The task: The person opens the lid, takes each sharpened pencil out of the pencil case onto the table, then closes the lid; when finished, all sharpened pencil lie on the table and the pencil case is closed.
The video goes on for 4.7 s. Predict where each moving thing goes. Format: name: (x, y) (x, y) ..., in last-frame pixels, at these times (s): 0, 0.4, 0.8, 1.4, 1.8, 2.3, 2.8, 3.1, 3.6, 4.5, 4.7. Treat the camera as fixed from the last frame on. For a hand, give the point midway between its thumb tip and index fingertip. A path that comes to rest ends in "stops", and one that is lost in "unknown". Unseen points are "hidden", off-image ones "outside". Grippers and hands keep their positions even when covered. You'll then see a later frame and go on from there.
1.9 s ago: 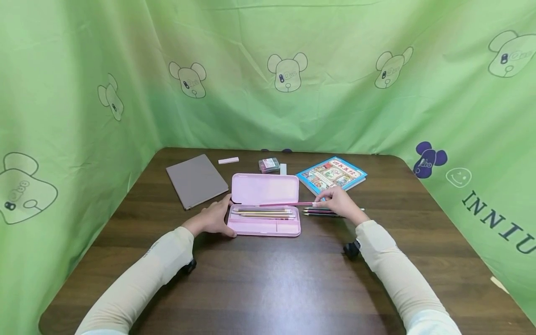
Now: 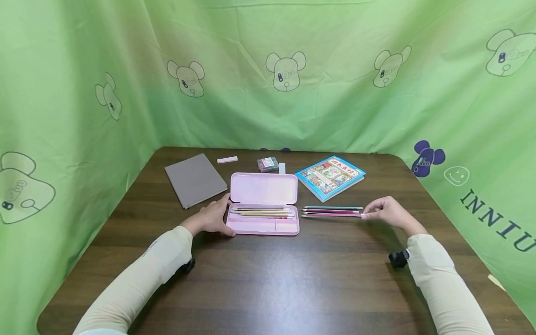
right hand: (369, 218) (370, 224) (367, 221) (359, 218) (351, 216) (339, 213) (329, 214) (321, 213) (305, 211) (293, 219) (294, 219)

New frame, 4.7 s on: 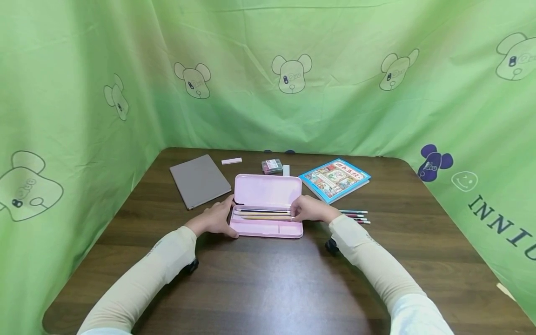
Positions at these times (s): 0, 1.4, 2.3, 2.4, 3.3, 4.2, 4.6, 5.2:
pale yellow pencil: (269, 217) (295, 205) (322, 208) (328, 210) (336, 223) stops
right hand: (297, 221) (321, 207) (350, 213) (356, 214) (364, 226) (354, 222) (343, 218) (326, 215)

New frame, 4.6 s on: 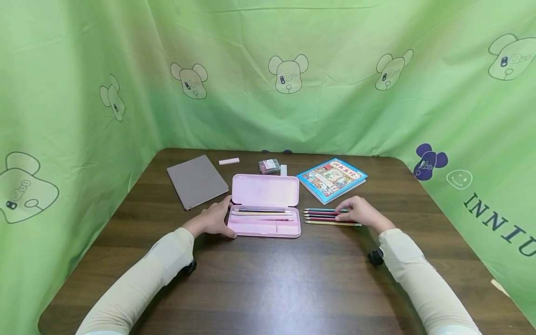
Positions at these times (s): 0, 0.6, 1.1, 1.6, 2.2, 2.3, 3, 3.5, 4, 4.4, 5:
pink pencil: (265, 219) (265, 219) (265, 219) (265, 219) (265, 219) (265, 218) (277, 213) (290, 213) (301, 213) (311, 213) (330, 217)
right hand: (340, 217) (324, 214) (305, 214) (294, 220) (294, 221) (294, 220) (307, 218) (323, 219) (333, 220) (345, 222) (364, 228)

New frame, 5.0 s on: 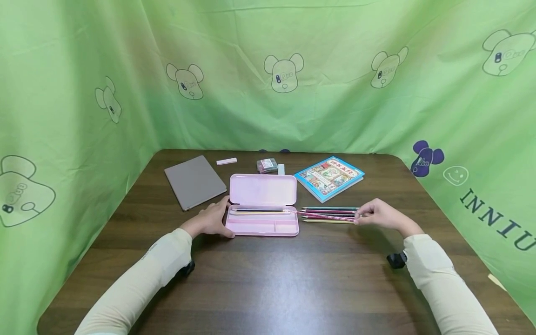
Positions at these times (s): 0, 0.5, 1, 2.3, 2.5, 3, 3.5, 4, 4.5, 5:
pink pencil: (327, 215) (337, 222) (334, 226) stops
right hand: (361, 225) (370, 231) (370, 231) (347, 218) (340, 217) (325, 213) (304, 213) (292, 216) stops

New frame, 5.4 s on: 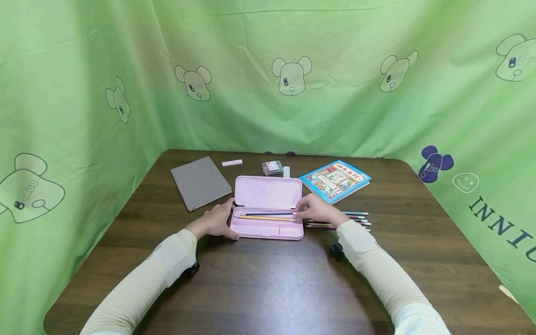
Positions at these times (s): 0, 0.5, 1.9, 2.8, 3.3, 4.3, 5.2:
dark blue pencil: (271, 214) (286, 213) (328, 219) (336, 230) stops
right hand: (299, 217) (314, 216) (361, 225) (372, 233) (369, 228) (344, 224) (315, 219)

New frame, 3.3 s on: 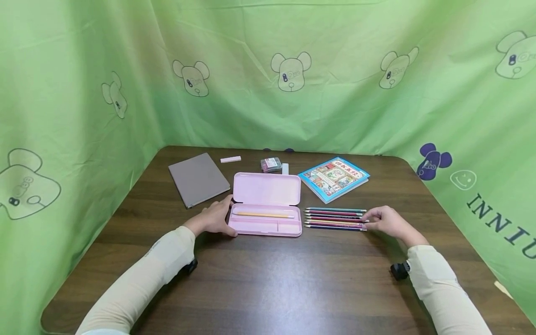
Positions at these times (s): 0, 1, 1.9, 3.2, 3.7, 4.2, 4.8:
orange-yellow pencil: (265, 215) (265, 215) (265, 215) (265, 217) (275, 214) (297, 211) (318, 213)
right hand: (368, 226) (343, 222) (314, 216) (293, 221) (303, 214) (329, 214) (353, 218)

